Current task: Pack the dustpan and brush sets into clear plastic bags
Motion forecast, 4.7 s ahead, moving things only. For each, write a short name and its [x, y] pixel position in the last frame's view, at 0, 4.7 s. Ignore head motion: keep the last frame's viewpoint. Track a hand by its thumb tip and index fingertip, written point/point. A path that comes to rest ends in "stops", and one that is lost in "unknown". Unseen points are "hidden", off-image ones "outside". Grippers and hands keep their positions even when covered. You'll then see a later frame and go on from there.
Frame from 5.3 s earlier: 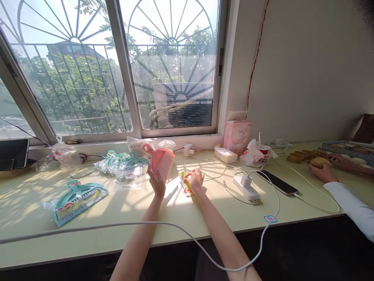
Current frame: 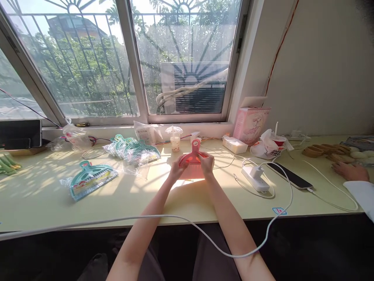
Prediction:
pink dustpan: [192, 170] [183, 157]
pink hand brush: [194, 158] [181, 154]
left hand: [191, 162]/[189, 155] [183, 159]/[178, 152]
right hand: [194, 150]/[195, 152] [185, 163]/[186, 159]

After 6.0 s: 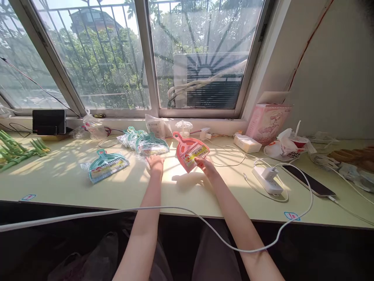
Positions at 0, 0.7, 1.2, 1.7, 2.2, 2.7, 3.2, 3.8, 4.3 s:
pink dustpan: [191, 153] [188, 164] [188, 162] [189, 162] [188, 161] [192, 153] [192, 150] [194, 148] [194, 153]
pink hand brush: [189, 150] [184, 161] [184, 160] [186, 160] [185, 158] [190, 150] [190, 146] [192, 144] [192, 150]
colorful label card: [196, 155] [192, 162] [192, 161] [193, 161] [193, 160] [194, 156] [196, 154] [197, 151] [199, 155]
clear plastic bag: [148, 158] [155, 159] [150, 160] [158, 157] [157, 153] [174, 148] [179, 146] [179, 151] [163, 143]
left hand: [165, 158]/[164, 158] [171, 157]/[170, 159] [163, 159]/[165, 158] [172, 159]/[174, 159] [167, 152]/[169, 151] [181, 153]/[185, 150] [187, 150]/[180, 140] [187, 152]/[187, 141] [165, 148]/[161, 138]

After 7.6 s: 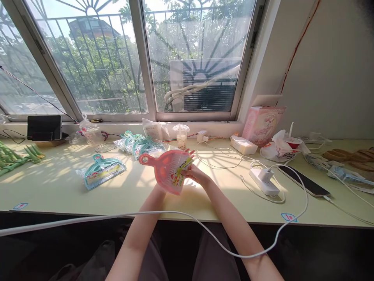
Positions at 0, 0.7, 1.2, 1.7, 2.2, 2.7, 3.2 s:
pink dustpan: [171, 170] [192, 149] [196, 153] [203, 153] [193, 152] [197, 152] [188, 152]
pink hand brush: [167, 168] [190, 146] [194, 149] [201, 149] [191, 149] [195, 149] [186, 148]
colorful label card: [181, 171] [196, 154] [198, 159] [204, 160] [198, 155] [200, 155] [193, 157]
clear plastic bag: [177, 169] [190, 149] [194, 152] [202, 154] [194, 153] [196, 152] [189, 154]

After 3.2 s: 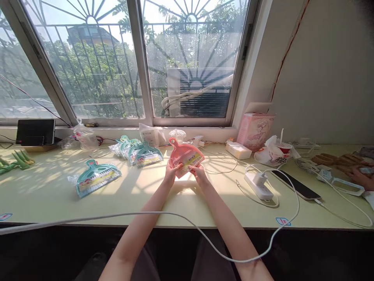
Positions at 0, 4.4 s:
pink dustpan: [185, 157] [103, 177]
pink hand brush: [183, 153] [100, 173]
colorful label card: [189, 162] [105, 179]
clear plastic bag: [185, 159] [100, 179]
left hand: [185, 161]/[178, 153] [93, 186]/[72, 179]

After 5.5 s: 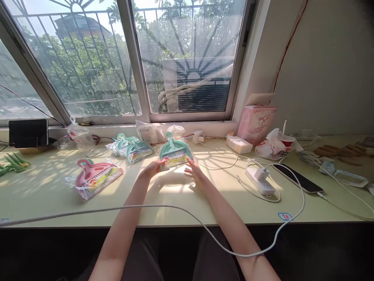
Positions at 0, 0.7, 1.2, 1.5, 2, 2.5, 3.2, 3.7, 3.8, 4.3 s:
teal dustpan and brush set: [175, 151] [181, 150] [181, 152] [180, 151] [179, 154] [181, 156] [191, 150] [180, 157] [177, 155] [171, 154]
colorful label card: [176, 160] [184, 158] [184, 159] [183, 159] [182, 162] [184, 164] [193, 158] [183, 165] [192, 162] [210, 166]
clear plastic bag: [175, 155] [182, 154] [183, 155] [181, 156] [180, 157] [177, 158] [133, 163] [137, 173] stops
left hand: [167, 160]/[166, 159] [178, 164]/[177, 154] unknown
right hand: [187, 160]/[187, 157] [189, 158]/[197, 149] [194, 155]/[195, 156] [199, 161]/[197, 160] [191, 160]/[194, 160] [188, 162]/[190, 160] [197, 156]/[200, 157] [189, 161]/[191, 160] [196, 158]/[197, 157] [219, 164]/[216, 160]

